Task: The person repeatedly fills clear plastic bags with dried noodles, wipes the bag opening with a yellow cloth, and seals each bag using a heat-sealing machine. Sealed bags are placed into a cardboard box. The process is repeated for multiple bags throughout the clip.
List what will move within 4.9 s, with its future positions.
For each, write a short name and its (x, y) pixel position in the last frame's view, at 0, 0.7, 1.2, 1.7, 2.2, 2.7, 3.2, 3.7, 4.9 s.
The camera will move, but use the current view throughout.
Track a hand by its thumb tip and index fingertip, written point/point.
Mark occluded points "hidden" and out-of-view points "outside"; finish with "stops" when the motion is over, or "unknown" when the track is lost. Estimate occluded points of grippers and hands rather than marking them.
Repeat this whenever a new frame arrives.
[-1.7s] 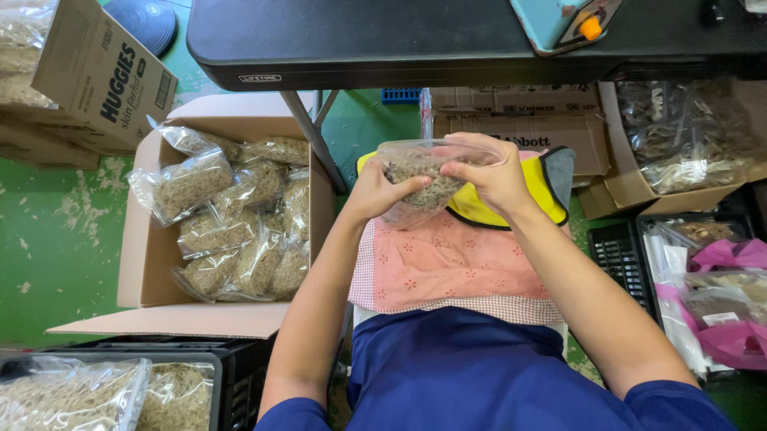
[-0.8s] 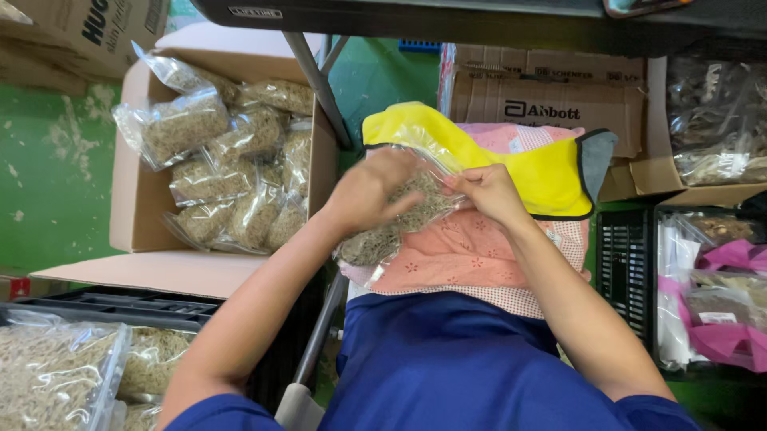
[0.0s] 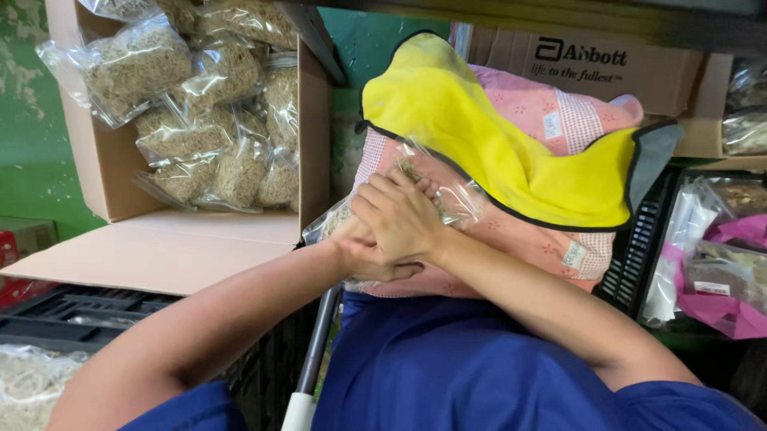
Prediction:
clear bag of dried noodles: (389, 210) (402, 209) (399, 206) (403, 210) (408, 207) (409, 216) (430, 219) outside outside
left hand: (419, 275)/(429, 222) (438, 250)/(452, 179) (439, 250)/(450, 180) (432, 257)/(447, 183) (434, 261)/(450, 185) (435, 262)/(450, 188) (424, 211)/(411, 152) (421, 41)/outside outside
right hand: (349, 247)/(363, 211) (470, 170)/(477, 146) (477, 196)/(483, 187) (473, 181)/(473, 179) (456, 163)/(458, 163) (420, 139)/(428, 132) (461, 165)/(459, 156) outside unknown

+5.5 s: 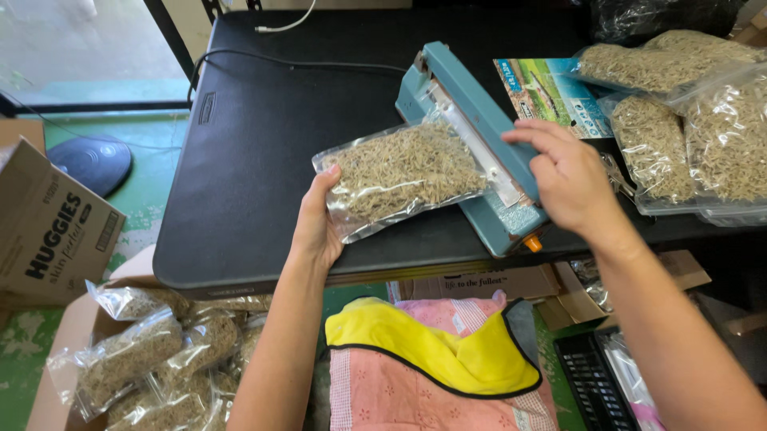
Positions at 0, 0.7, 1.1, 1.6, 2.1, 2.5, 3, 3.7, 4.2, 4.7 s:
clear bag of dried noodles: (405, 175) (406, 168) (406, 170) (415, 178) (705, 303) (745, 114) (610, 29) (611, 86) hidden hidden
left hand: (334, 169)/(356, 163) (331, 169)/(347, 165) (328, 167)/(345, 163) (333, 180)/(347, 165) (506, 273)/(511, 233) (576, 179)/(563, 172) (574, 199)/(552, 188) (473, 271)/(478, 255) (209, 371)/(221, 370) (164, 396)/(173, 392)
right hand: (540, 157)/(517, 142) (537, 158)/(526, 162) (534, 157)/(523, 160) (547, 127)/(537, 121) outside/(684, 244) (690, 125)/outside (581, 63)/(637, 22) (473, 272)/(463, 264) (244, 379)/(230, 355) (233, 375)/(231, 347)

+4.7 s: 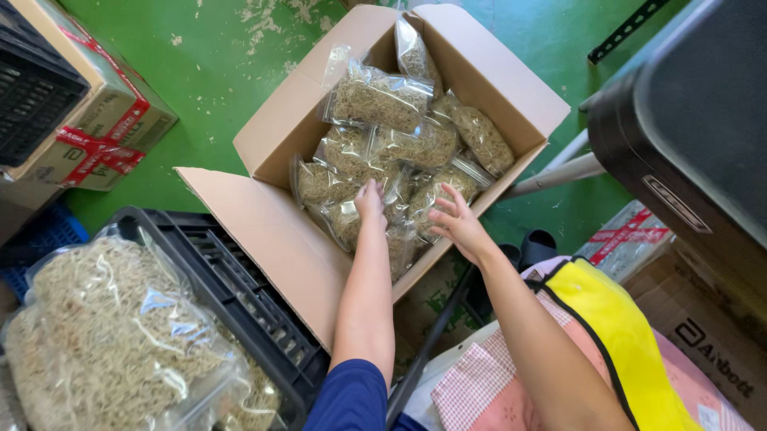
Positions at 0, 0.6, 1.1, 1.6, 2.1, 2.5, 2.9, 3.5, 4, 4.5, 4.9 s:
clear bag of dried noodles: (378, 102) (397, 99) (443, 174) (457, 166) outside outside outside stops
clear bag of dried noodles: (416, 144) (416, 144) (411, 119) (401, 135) (368, 99) (660, 11) outside outside stops
clear bag of dried noodles: hidden hidden (377, 95) (377, 95) (377, 95) (377, 95) (377, 95) (377, 95) (377, 95) (405, 97) (403, 96)
left hand: (371, 168)/(374, 169) (358, 111)/(359, 113) (396, 144)/(400, 148) (386, 140)/(384, 152) (284, 161)/(297, 168) (409, 139)/(432, 140) outside (576, 117)/(557, 55) (429, 110)/(407, 100) (377, 87)/(376, 90) (375, 86)/(375, 87)
right hand: (434, 215)/(445, 186) (451, 196)/(461, 170) (446, 206)/(468, 183) (451, 203)/(486, 177) (747, 298)/outside outside outside (600, 236)/(580, 196) (443, 199)/(446, 169) (454, 178)/(457, 152) (465, 179)/(469, 156)

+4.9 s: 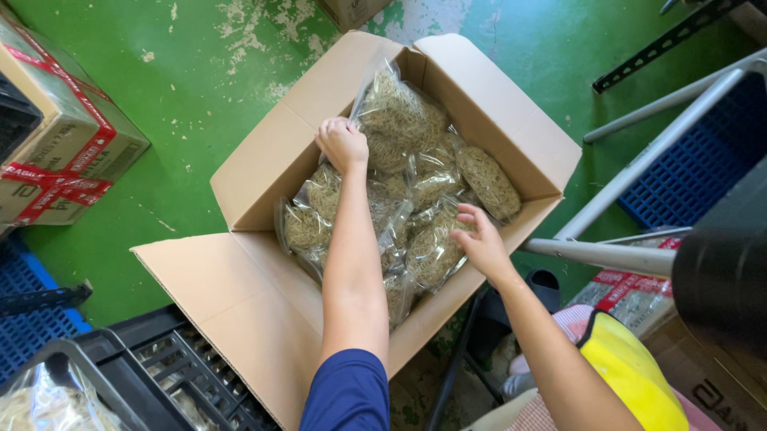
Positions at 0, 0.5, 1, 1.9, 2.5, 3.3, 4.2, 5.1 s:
yellow and grey cloth: (629, 377) (629, 377) (629, 377) (629, 377) (629, 377) (629, 377) (619, 397) (618, 385)
clear bag of dried noodles: (407, 105) (439, 321) outside outside stops
clear bag of dried noodles: (386, 129) (334, 210) (383, 412) outside outside outside outside outside
left hand: (354, 125)/(355, 126) (351, 279)/(347, 271) unknown
right hand: (454, 235)/(459, 207) (432, 330)/(457, 234) outside outside outside outside outside outside

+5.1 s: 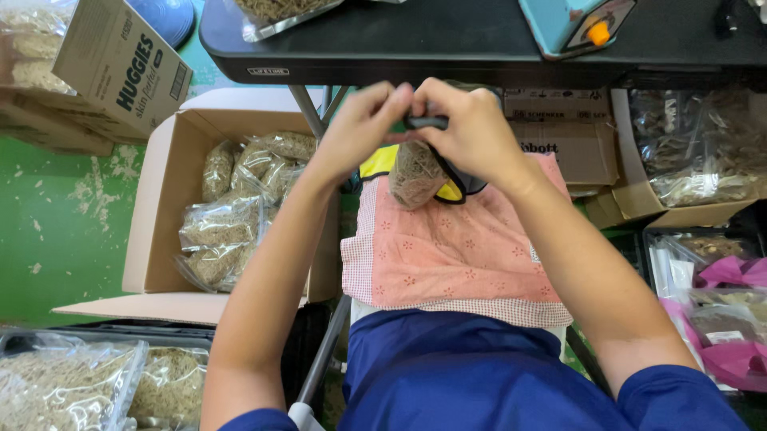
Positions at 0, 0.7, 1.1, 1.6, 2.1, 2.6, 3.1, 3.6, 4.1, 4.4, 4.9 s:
yellow and grey cloth: (449, 174) (456, 156) (458, 156) (462, 171) (452, 215) (460, 179) (452, 174) (482, 185) (510, 189) (480, 182) (480, 182)
clear bag of dried noodles: (415, 170) (418, 167) (414, 161) (408, 155) (416, 180) (406, 182) (404, 182) (411, 168) (408, 156) (397, 218) (404, 233)
left hand: (411, 102)/(407, 116) (418, 130)/(416, 125) (408, 129)/(405, 125) (401, 118)/(400, 121) (438, 108)/(439, 110) (424, 123)/(430, 119) (418, 145)/(418, 141) (377, 133)/(375, 134) (380, 132)/(382, 128) (457, 242)/(470, 226) (427, 251)/(434, 201)
right hand: (410, 135)/(419, 109) (422, 122)/(427, 92) (433, 130)/(433, 91) (432, 144)/(422, 92) (435, 218)/(416, 183) (434, 146)/(433, 112) (431, 145)/(420, 101) (484, 172)/(461, 139) (544, 158)/(537, 118) (462, 184)/(448, 188) (438, 196)/(433, 186)

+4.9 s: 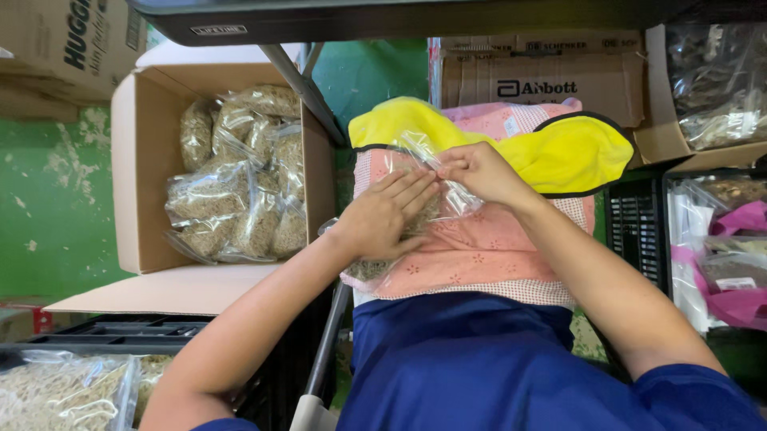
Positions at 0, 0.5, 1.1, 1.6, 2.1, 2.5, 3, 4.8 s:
clear bag of dried noodles: (401, 215) (388, 204) (389, 194) (387, 194) (390, 196) (391, 197) (391, 196) outside
left hand: (429, 239)/(435, 181) (403, 244)/(419, 191) (423, 243)/(432, 183) (421, 218)/(424, 162) (424, 218)/(425, 165) (424, 220)/(427, 168) (422, 221)/(426, 167) outside
right hand: (439, 168)/(432, 156) (334, 241)/(344, 220) (357, 214)/(355, 199) (452, 174)/(454, 162) (452, 181)/(450, 179) (440, 173)/(444, 173) (425, 155)/(426, 155) outside

